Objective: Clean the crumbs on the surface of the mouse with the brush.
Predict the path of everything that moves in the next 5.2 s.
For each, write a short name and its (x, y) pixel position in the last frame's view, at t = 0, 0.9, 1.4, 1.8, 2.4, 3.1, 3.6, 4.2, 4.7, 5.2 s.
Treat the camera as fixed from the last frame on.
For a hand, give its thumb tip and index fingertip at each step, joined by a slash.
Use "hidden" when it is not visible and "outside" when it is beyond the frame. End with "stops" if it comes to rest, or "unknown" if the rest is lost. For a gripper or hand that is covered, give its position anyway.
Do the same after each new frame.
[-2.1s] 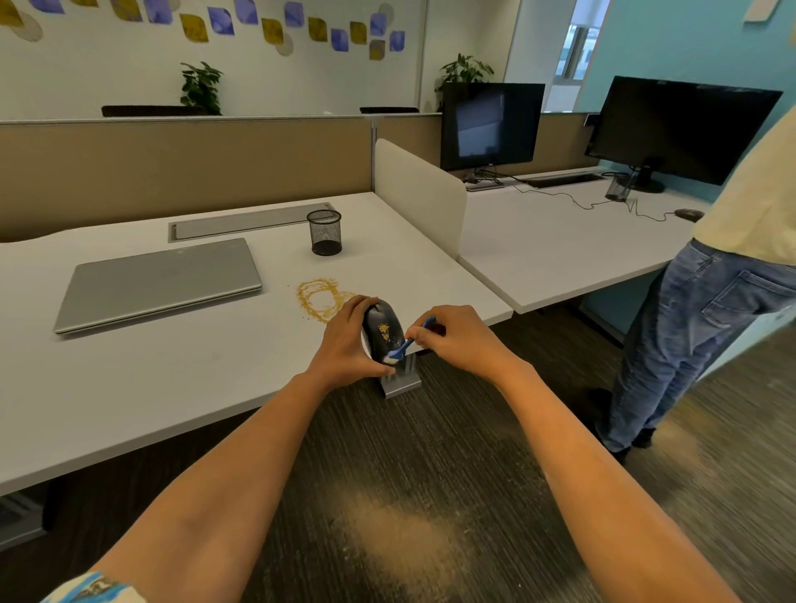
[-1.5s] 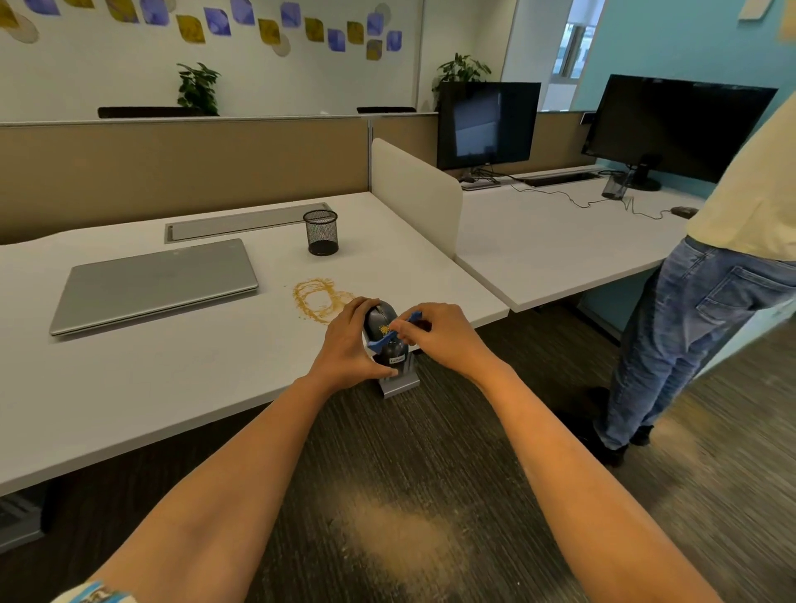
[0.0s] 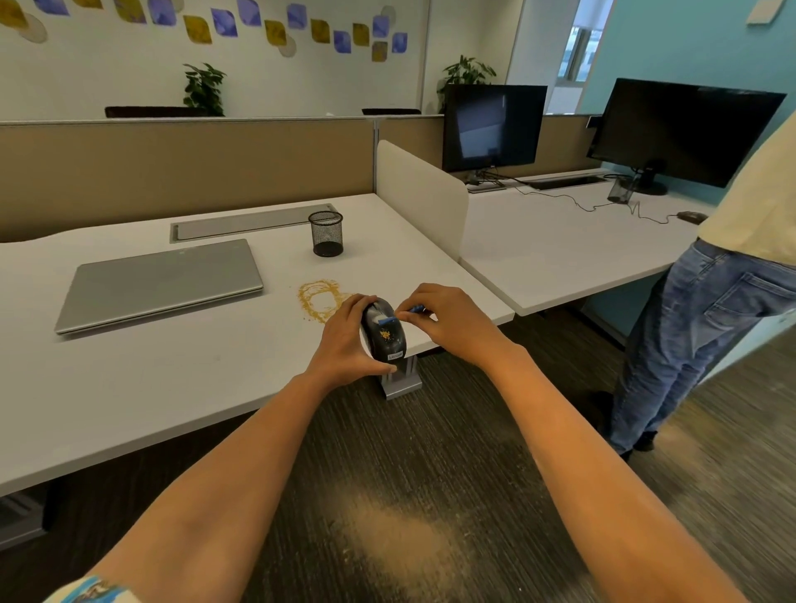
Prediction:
small blue brush: (405, 315) (401, 331) (408, 313) (415, 360) (407, 295) (408, 287) (415, 301) (416, 315) (418, 286) (431, 307)
left hand: (398, 367)/(375, 297) (394, 361)/(372, 295) (401, 365)/(379, 298) (393, 361)/(366, 296) (406, 373)/(385, 301) (406, 372)/(377, 289) (401, 369)/(371, 291) (391, 353)/(361, 285) (407, 358)/(379, 289) (397, 356)/(369, 288)
right hand: (400, 313)/(397, 309) (402, 334)/(398, 326) (401, 315)/(398, 308) (415, 360)/(409, 355) (410, 287)/(408, 284) (409, 269)/(412, 279) (413, 282)/(416, 291) (420, 308)/(416, 306) (427, 279)/(420, 278) (440, 296)/(433, 297)

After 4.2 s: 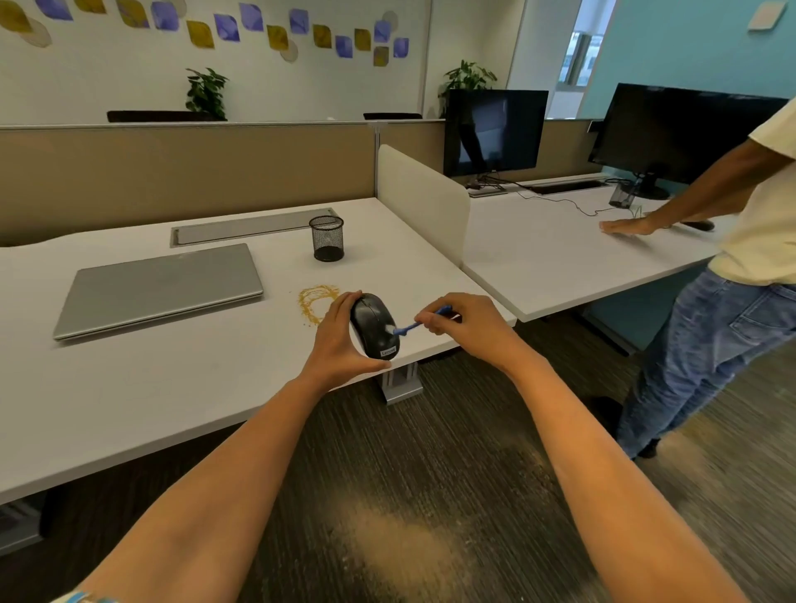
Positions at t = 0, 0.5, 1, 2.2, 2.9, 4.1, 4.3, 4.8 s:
black computer mouse: (374, 327) (392, 332) (381, 329) (382, 337) (390, 337) (394, 337) (399, 342) (409, 349)
small blue brush: (418, 323) (420, 293) (433, 315) (423, 352) (430, 299) (426, 307) (421, 306) (432, 301)
left hand: (393, 362)/(362, 292) (409, 367)/(380, 296) (398, 364)/(370, 295) (401, 372)/(373, 306) (408, 373)/(382, 303) (409, 374)/(387, 301) (410, 380)/(391, 303) (418, 388)/(407, 310)
right hand: (421, 316)/(418, 314) (429, 286)/(422, 285) (442, 304)/(435, 304) (423, 339)/(421, 342) (443, 292)/(436, 291) (433, 306)/(427, 299) (427, 305)/(421, 297) (438, 289)/(435, 299)

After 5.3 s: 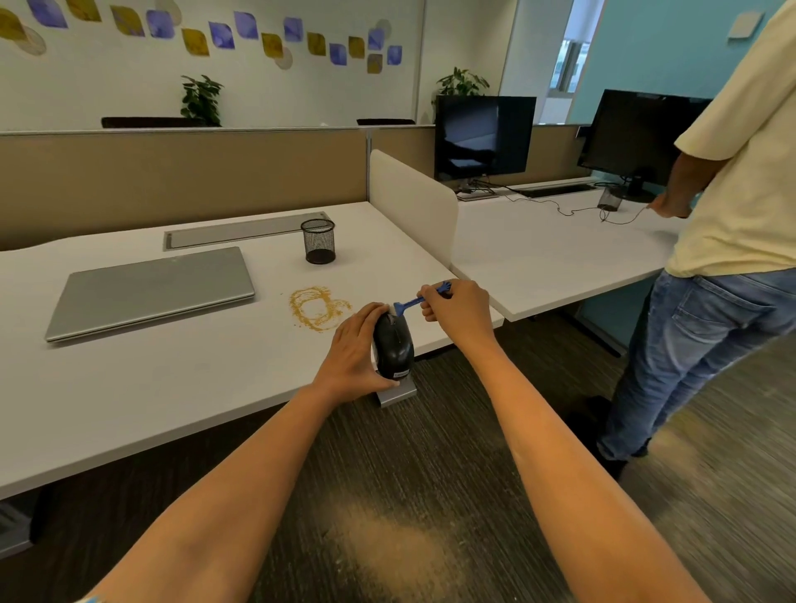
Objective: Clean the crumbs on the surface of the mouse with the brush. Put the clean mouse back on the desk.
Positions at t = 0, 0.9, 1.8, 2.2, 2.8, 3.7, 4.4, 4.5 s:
black computer mouse: (392, 343) (375, 317) (360, 303) (330, 290) (313, 291) (315, 299) stops
small blue brush: (417, 300) (420, 369) (416, 279) (378, 258) (356, 246) (347, 241) (343, 219) (338, 214)
left hand: (403, 380)/(386, 305) (392, 350)/(362, 288) (376, 328)/(349, 280) (342, 311)/(323, 271) (323, 306)/(308, 275) (323, 312)/(310, 284) (320, 295)/(311, 283) (307, 288)/(304, 280)
right hand: (425, 284)/(420, 297) (420, 375)/(416, 366) (433, 281)/(426, 286) (386, 264)/(383, 268) (363, 253)/(361, 256) (354, 246)/(352, 249) (348, 230)/(349, 229) (345, 223)/(347, 222)

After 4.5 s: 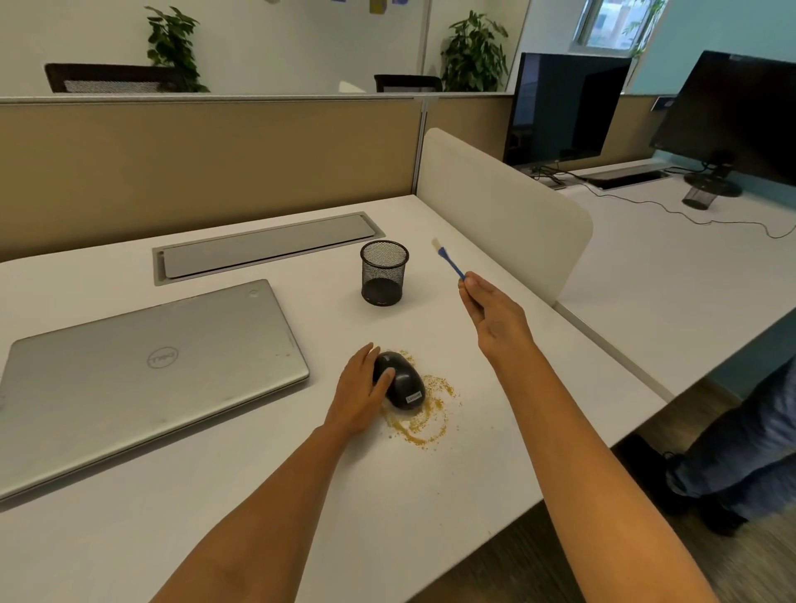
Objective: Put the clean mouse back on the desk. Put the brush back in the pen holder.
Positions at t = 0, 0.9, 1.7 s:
small blue brush: (453, 264) (393, 253) (390, 258)
left hand: (391, 368)/(379, 346) (356, 341)/(347, 316) (356, 340)/(347, 316)
right hand: (467, 282)/(465, 275) (399, 243)/(405, 239) (395, 241)/(400, 228)

